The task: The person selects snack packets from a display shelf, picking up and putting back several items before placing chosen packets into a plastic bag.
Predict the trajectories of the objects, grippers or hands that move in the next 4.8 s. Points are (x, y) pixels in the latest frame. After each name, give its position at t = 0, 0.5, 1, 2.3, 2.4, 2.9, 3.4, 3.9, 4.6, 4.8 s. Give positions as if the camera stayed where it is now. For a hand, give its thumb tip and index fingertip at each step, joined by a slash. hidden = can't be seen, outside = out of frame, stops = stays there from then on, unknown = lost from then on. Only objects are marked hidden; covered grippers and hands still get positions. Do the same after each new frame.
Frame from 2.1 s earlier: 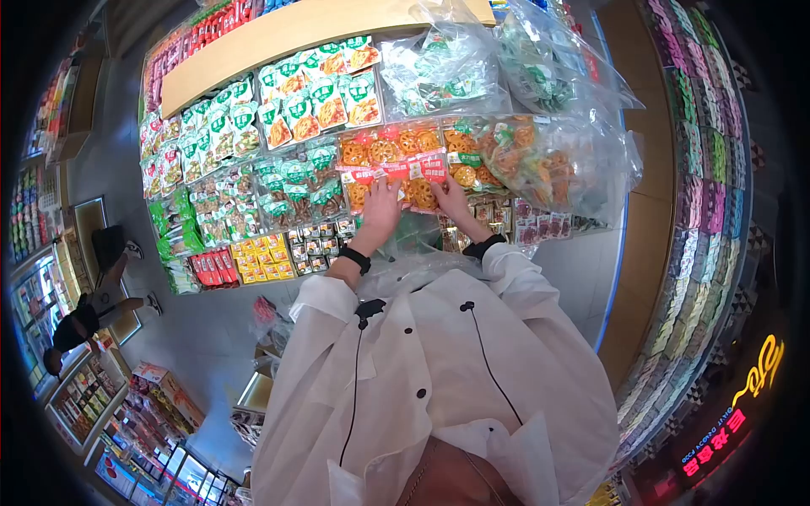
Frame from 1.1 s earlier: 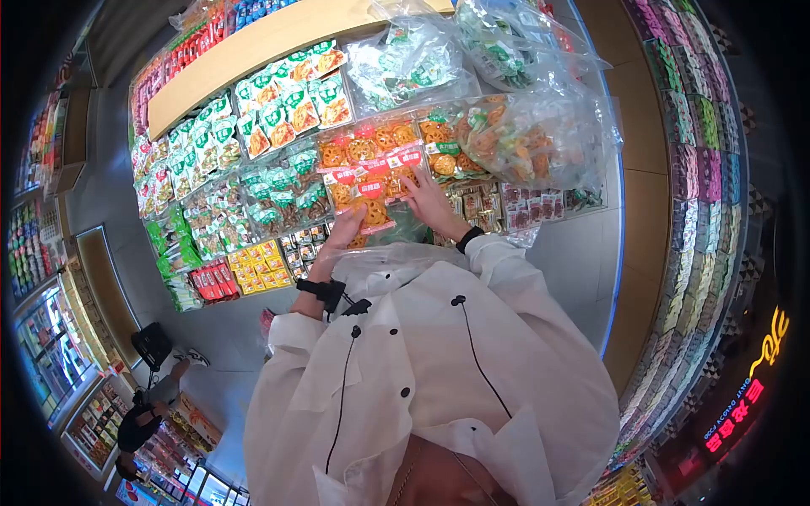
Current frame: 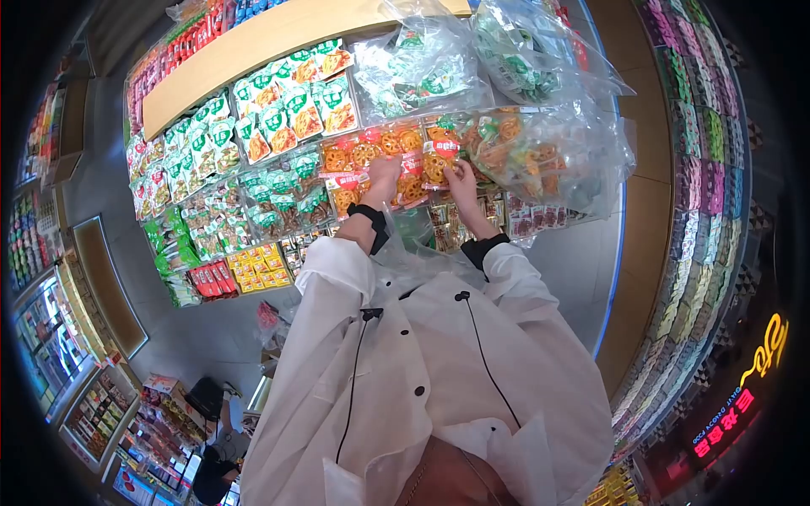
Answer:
red lotus root snack packet: (438, 163) (421, 183) (414, 199) (413, 148) (413, 145) (413, 145) (419, 146) (415, 142) (408, 139) (408, 140)
left hand: (403, 156)/(394, 164) (399, 160)/(389, 167) (409, 154)/(412, 140) (400, 145)/(395, 128) (403, 156)/(399, 137) (407, 165)/(398, 138) (406, 158)/(403, 135) (405, 153)/(396, 131) (401, 155)/(393, 135) (399, 159)/(393, 139)
right hand: (445, 167)/(450, 160) (426, 170)/(426, 158) (417, 189)/(426, 162) (428, 145)/(433, 146) (427, 143)/(432, 145) (413, 162)/(422, 139) (426, 152)/(433, 134) (427, 139)/(423, 131) (415, 151)/(428, 132) (411, 159)/(423, 137)

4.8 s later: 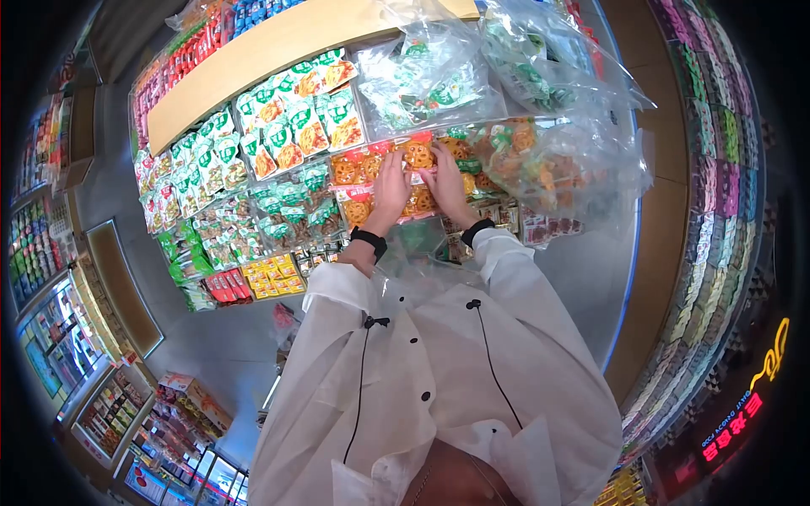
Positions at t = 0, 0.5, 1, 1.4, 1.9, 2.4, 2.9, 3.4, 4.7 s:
right hand: (421, 171)/(434, 148) (411, 169)/(425, 148) (410, 173)/(420, 151) (419, 164)/(425, 153) (424, 168)/(420, 144) (417, 167)/(421, 142) (439, 165)/(438, 146) (448, 170)/(448, 159) (422, 157)/(438, 136)

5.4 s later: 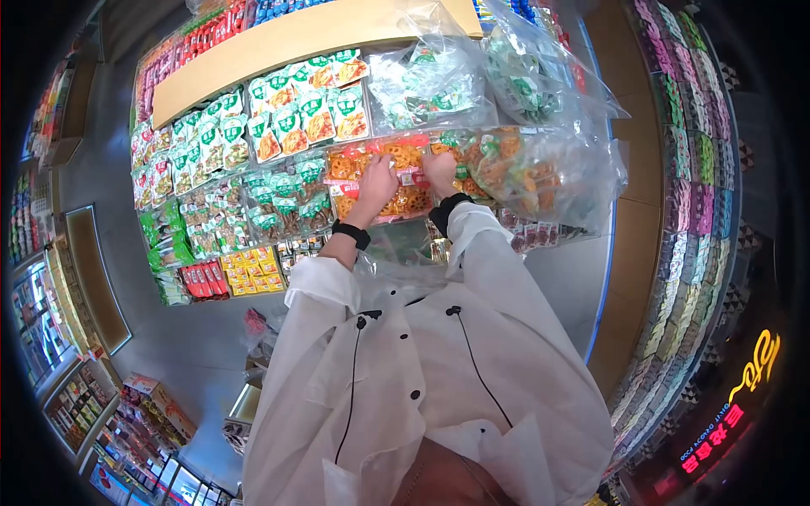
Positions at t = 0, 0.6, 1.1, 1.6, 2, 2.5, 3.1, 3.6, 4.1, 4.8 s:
red lotus root snack packet: (406, 156) (442, 158) (425, 193) (420, 206) (425, 194) (436, 162) (412, 153) stops
red lotus root snack packet: hidden (358, 182) (364, 215) (385, 220) (386, 191) (389, 188) hidden hidden hidden hidden
left hand: (391, 168)/(390, 156) (343, 163)/(365, 148) (354, 191)/(376, 185) (380, 202)/(386, 205) (407, 176)/(405, 188) (395, 162)/(386, 158) (399, 174)/(391, 149) stops
right hand: (425, 156)/(431, 162) (455, 157)/(459, 165) (442, 200)/(444, 206) (397, 233)/(401, 223) (413, 211)/(424, 204) (438, 167)/(451, 163) (428, 153)/(432, 151) (427, 150)/(431, 142) (429, 144)/(431, 144) (423, 167)/(427, 161)

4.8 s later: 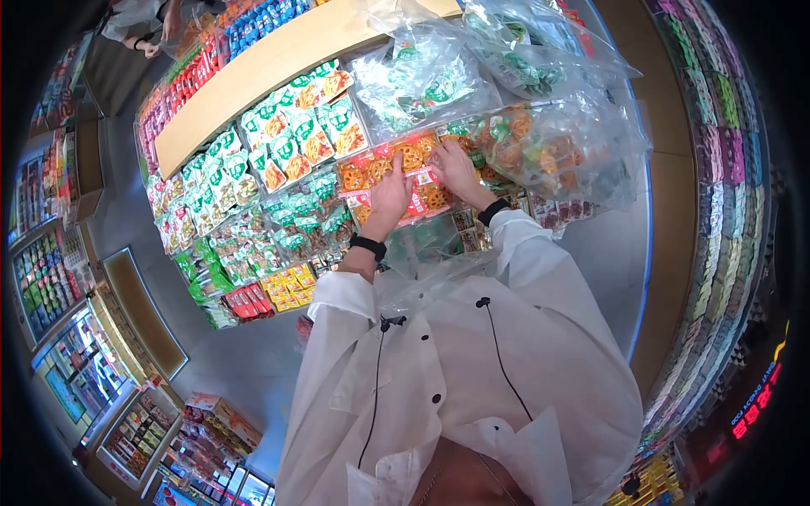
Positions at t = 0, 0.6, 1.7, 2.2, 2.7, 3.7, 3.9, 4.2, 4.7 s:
right hand: (434, 164)/(437, 157) (442, 166)/(441, 163) (424, 154)/(428, 144) (434, 165)/(429, 148) (430, 167)/(428, 146) (427, 138)/(435, 144) (429, 138)/(434, 142) (433, 139)/(438, 144) (432, 157)/(435, 144)

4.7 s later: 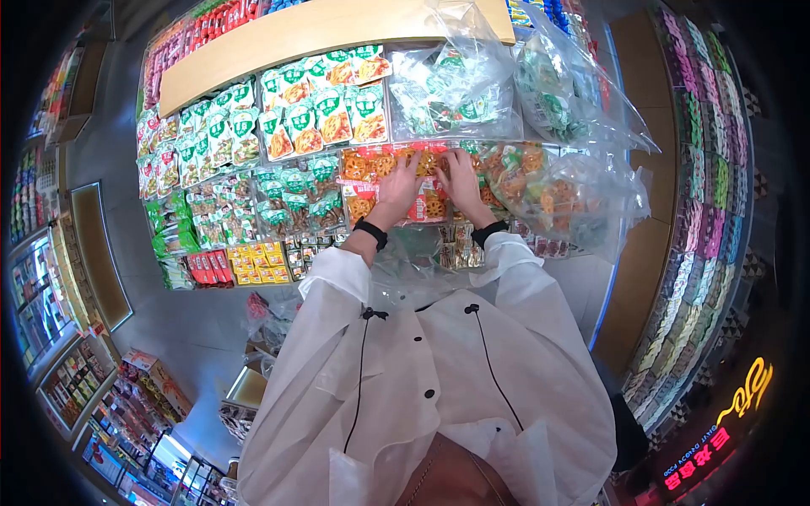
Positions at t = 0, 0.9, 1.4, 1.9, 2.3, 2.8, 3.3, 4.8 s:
red lotus root snack packet: hidden (340, 275) (361, 254) (366, 253) (362, 241) (351, 255) (382, 261) (335, 334)
empty clear plastic bag: (415, 259) (415, 259) (415, 259) (415, 259) (415, 259) (415, 259) (415, 259) (433, 274)
left hand: (423, 178)/(417, 152) (337, 248)/(336, 243) (356, 232)/(349, 212) (363, 229)/(354, 205) (353, 225)/(351, 212) (342, 227)/(341, 211) (380, 233)/(382, 212) (323, 309)/(335, 311)
right hand: (441, 167)/(447, 156) (430, 203)/(425, 184) (427, 227)/(423, 206) (410, 230)/(402, 210) (391, 229)/(384, 202) (404, 228)/(401, 205) (422, 221)/(428, 195) (478, 271)/(464, 259)

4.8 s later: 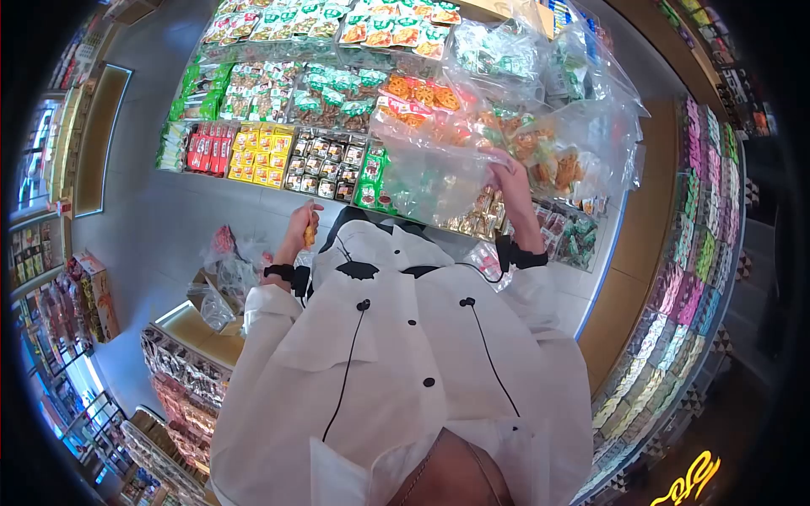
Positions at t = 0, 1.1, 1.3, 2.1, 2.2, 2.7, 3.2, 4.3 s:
red lotus root snack packet: (310, 233) (262, 190) (246, 199) (370, 168) (367, 164) (294, 113) (426, 151) (427, 133)
empty clear plastic bag: (443, 175) (391, 224) (388, 226) (474, 217) (451, 195) (393, 182) (398, 191) (398, 191)
left hand: (312, 198)/(321, 210) (246, 194)/(257, 188) (241, 189)/(256, 185) (361, 146)/(385, 156) (356, 139)/(384, 154) (266, 95)/(308, 96) (433, 152)/(431, 151) (414, 136)/(412, 133)
right hand: (491, 165)/(481, 152) (409, 255)/(409, 259) (414, 255)/(414, 259) (488, 267)/(491, 250) (478, 252)/(477, 233) (398, 213)/(393, 206) (450, 157)/(454, 145) (441, 135)/(437, 140)

